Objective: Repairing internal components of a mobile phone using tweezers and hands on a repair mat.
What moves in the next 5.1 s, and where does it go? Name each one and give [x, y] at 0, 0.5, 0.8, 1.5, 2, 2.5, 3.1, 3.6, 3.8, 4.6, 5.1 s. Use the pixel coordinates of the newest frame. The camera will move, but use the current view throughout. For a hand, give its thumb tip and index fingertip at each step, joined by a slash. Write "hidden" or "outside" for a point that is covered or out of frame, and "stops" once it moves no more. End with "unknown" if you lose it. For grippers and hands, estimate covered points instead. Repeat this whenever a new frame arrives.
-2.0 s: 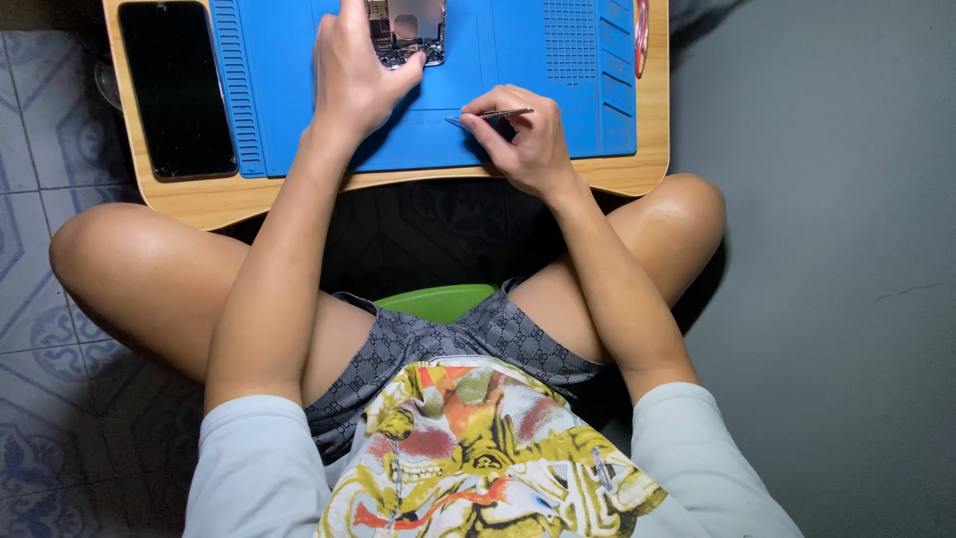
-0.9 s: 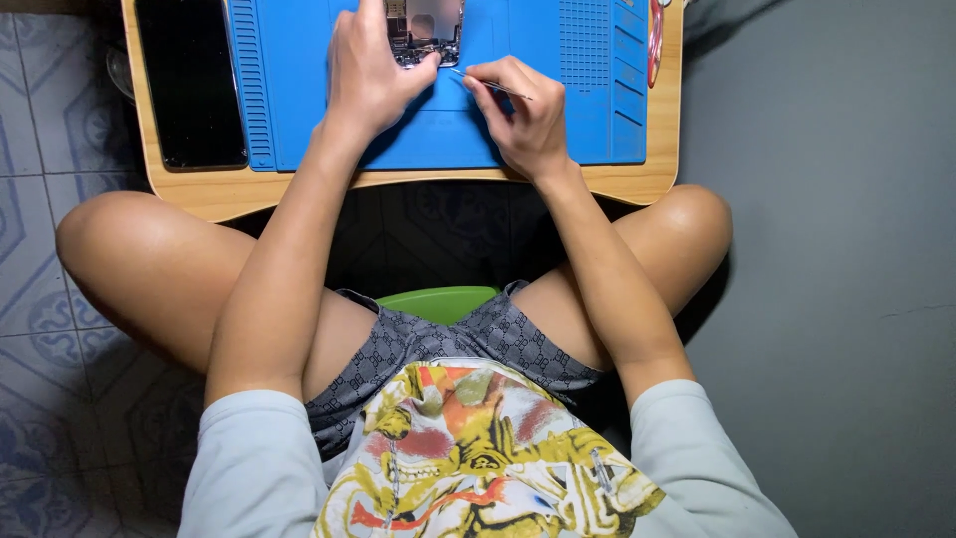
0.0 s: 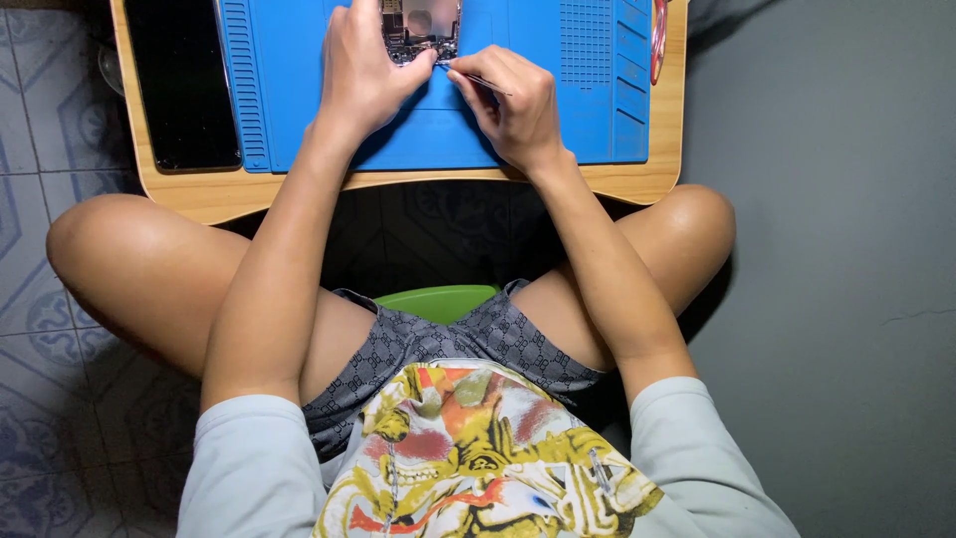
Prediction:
metal tweezers: [476, 79] [484, 73] [483, 73] [482, 74] [482, 78] [507, 70] [522, 74] [527, 78] [513, 84] [504, 81] [499, 84]
left hand: [431, 48]/[393, 5] [431, 44]/[399, 5] [430, 43]/[398, 2] [430, 43]/[399, 7] [428, 42]/[399, 2] [430, 44]/outside [440, 66]/[409, 19] stops
right hand: [452, 72]/[454, 71] [455, 67]/[459, 67] [455, 67]/[456, 67] [452, 68]/[454, 67] [454, 67]/[455, 68] [480, 59]/[472, 63] [495, 63]/[486, 85] [498, 71]/[494, 68] [484, 78]/[477, 77] [479, 77]/[468, 81] [475, 81]/[463, 84]

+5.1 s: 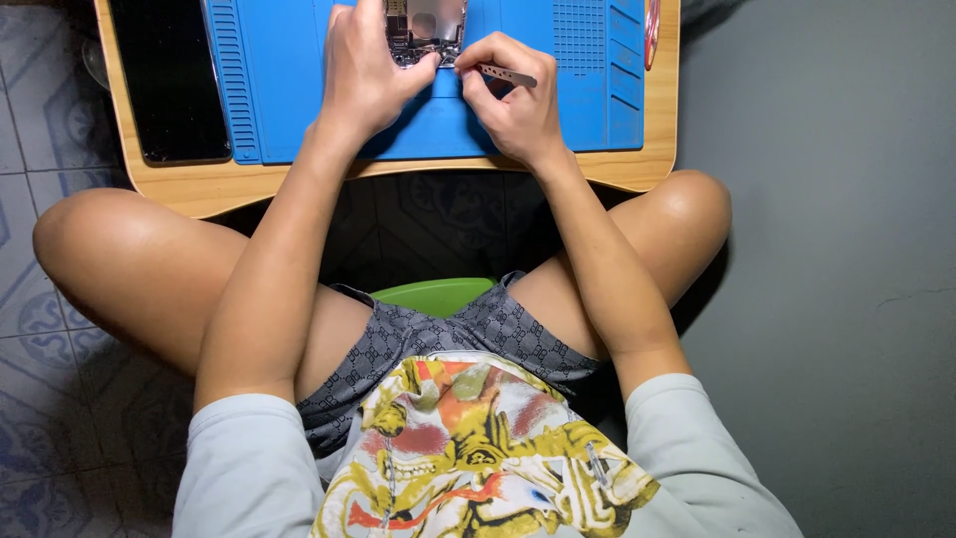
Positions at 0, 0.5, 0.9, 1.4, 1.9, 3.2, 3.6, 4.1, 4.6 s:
metal tweezers: [493, 70] [490, 72] [500, 68] [492, 72] [491, 73] [490, 72] [491, 72] [494, 72] [551, 40]
left hand: [433, 55]/[396, 8] [433, 54]/[398, 2] [433, 49]/[400, 2] [434, 48]/[399, 5] [435, 48]/[401, 2] [433, 48]/outside [434, 47]/[407, 2] [432, 46]/[407, 1] [432, 47]/outside
right hand: [469, 68]/[456, 72] [468, 72]/[455, 73] [472, 65]/[460, 68] [466, 68]/[455, 69] [468, 69]/[454, 72] [466, 67]/[454, 69] [464, 67]/[452, 68] [467, 67]/[456, 68] [527, 27]/[522, 23]

